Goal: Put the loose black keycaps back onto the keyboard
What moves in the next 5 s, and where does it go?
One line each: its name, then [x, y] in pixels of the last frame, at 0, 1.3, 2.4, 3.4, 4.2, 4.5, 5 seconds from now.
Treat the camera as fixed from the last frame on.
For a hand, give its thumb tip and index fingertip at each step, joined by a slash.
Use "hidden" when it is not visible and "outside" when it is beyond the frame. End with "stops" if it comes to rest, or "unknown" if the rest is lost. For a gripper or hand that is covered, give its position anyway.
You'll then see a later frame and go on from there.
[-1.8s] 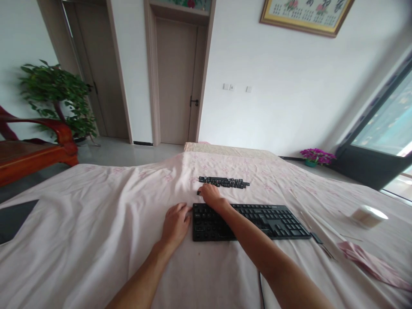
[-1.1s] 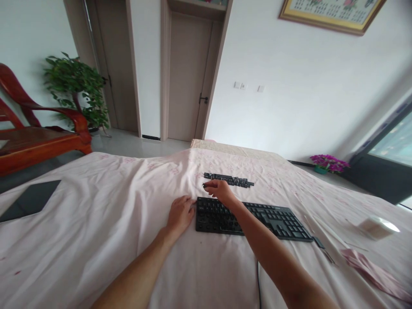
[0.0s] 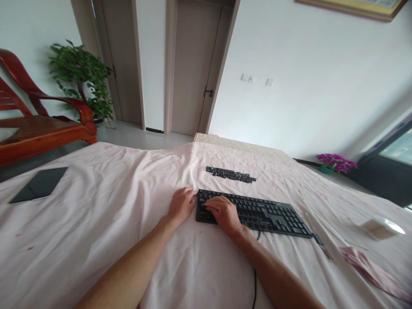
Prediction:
right hand: [208, 207]/[204, 206] [207, 207]/[202, 208] [206, 208]/[203, 209] [207, 210]/[202, 211] [224, 179]/[218, 176] [219, 173]/[216, 175] [216, 174]/[214, 175]

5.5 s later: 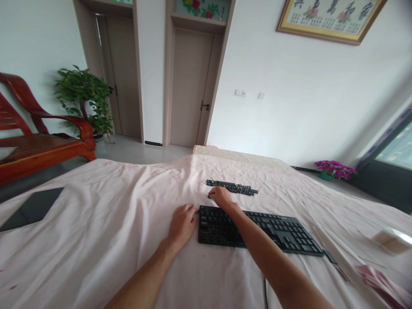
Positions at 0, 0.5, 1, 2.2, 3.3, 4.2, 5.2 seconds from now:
black keycap: [209, 196] [210, 196] [213, 217] [211, 224] hidden hidden hidden
black keycap: hidden hidden hidden hidden hidden [219, 188] [213, 197]
right hand: [212, 196]/[209, 194] [212, 197]/[210, 196] [216, 219]/[212, 215] [215, 227]/[212, 228] [230, 202]/[222, 197] [222, 188]/[220, 191] [214, 197]/[212, 196]

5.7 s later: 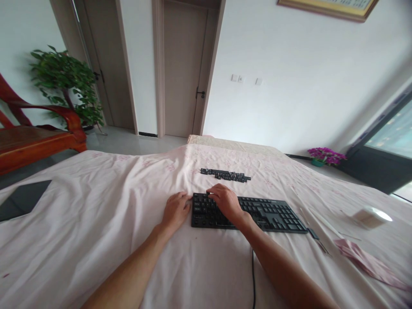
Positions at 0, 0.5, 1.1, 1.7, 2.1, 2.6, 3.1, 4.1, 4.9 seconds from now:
black keycap: [208, 194] [210, 210] [208, 209] [209, 210] [210, 210] [210, 211] hidden hidden hidden
right hand: [210, 194]/[206, 192] [213, 212]/[209, 210] [212, 211]/[211, 213] [213, 212]/[212, 216] [212, 212]/[212, 216] [213, 216]/[212, 220] [227, 197]/[220, 194] [223, 174]/[219, 173] [217, 174]/[217, 177]

